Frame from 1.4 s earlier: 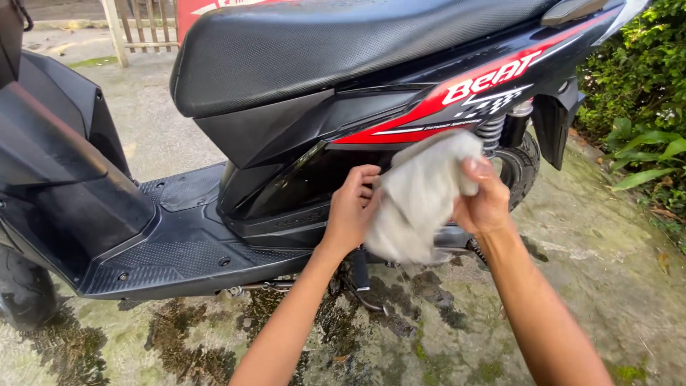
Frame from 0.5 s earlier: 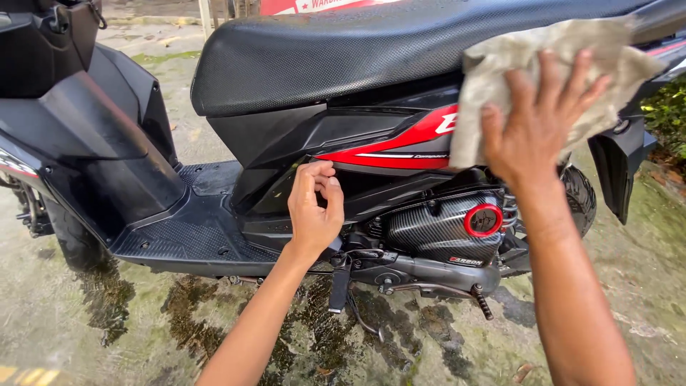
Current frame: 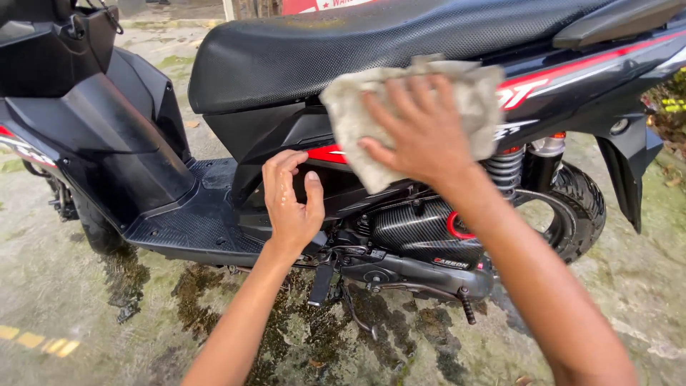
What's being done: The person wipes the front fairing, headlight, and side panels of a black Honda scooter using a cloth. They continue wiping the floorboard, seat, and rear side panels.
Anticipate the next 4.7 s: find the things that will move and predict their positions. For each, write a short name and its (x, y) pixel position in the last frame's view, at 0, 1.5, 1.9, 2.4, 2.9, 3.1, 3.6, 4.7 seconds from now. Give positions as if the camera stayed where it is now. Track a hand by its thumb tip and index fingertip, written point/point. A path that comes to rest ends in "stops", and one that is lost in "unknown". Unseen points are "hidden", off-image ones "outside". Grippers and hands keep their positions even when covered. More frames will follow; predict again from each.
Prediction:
light grey cloth: (409, 116) (329, 141) (450, 113) (460, 108) (357, 122) (390, 120) (441, 116) (379, 141)
left hand: (313, 176)/(306, 155) (239, 183)/(241, 173) (252, 190)/(250, 180) (254, 187)/(251, 176) (246, 183)/(247, 175) (242, 184)/(242, 175) (252, 187)/(252, 176) (392, 165)/(381, 117)
right hand: (362, 134)/(366, 87) (291, 161)/(292, 121) (418, 135)/(428, 81) (417, 136)/(424, 100) (302, 127)/(322, 117) (353, 130)/(355, 110) (392, 136)/(409, 88) (452, 172)/(488, 141)

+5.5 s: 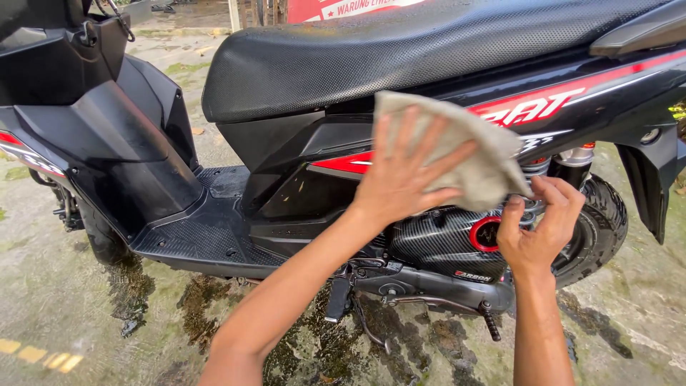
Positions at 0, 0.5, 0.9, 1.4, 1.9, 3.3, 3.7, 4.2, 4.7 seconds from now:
light grey cloth: (448, 148) (396, 194) (329, 224) (331, 221) (460, 177) (258, 217) (336, 232) (327, 242) (362, 191)
left hand: (468, 192)/(474, 139) (381, 221)/(401, 199) (324, 247)/(323, 225) (337, 236)/(336, 213) (455, 184)/(470, 158) (271, 220)/(259, 221) (336, 253)/(326, 251) (320, 258)/(315, 249) (377, 211)/(354, 206)
right hand: (520, 197)/(536, 180) (525, 197)/(539, 180) (528, 200)/(542, 183) (520, 194)/(531, 176) (530, 194)/(544, 178) (516, 187)/(524, 168) (505, 188)/(511, 171) (496, 188)/(497, 170) (489, 186)/(493, 169)

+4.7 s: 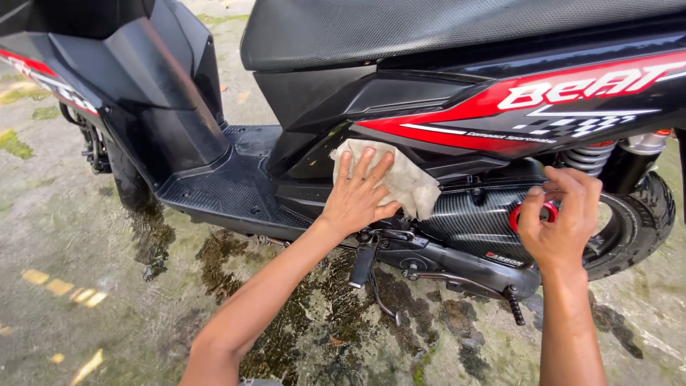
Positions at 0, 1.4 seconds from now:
light grey cloth: (388, 176) (648, 85)
left hand: (401, 200)/(377, 191) (407, 106)/(400, 53)
right hand: (542, 189)/(552, 169) (572, 82)/(610, 36)

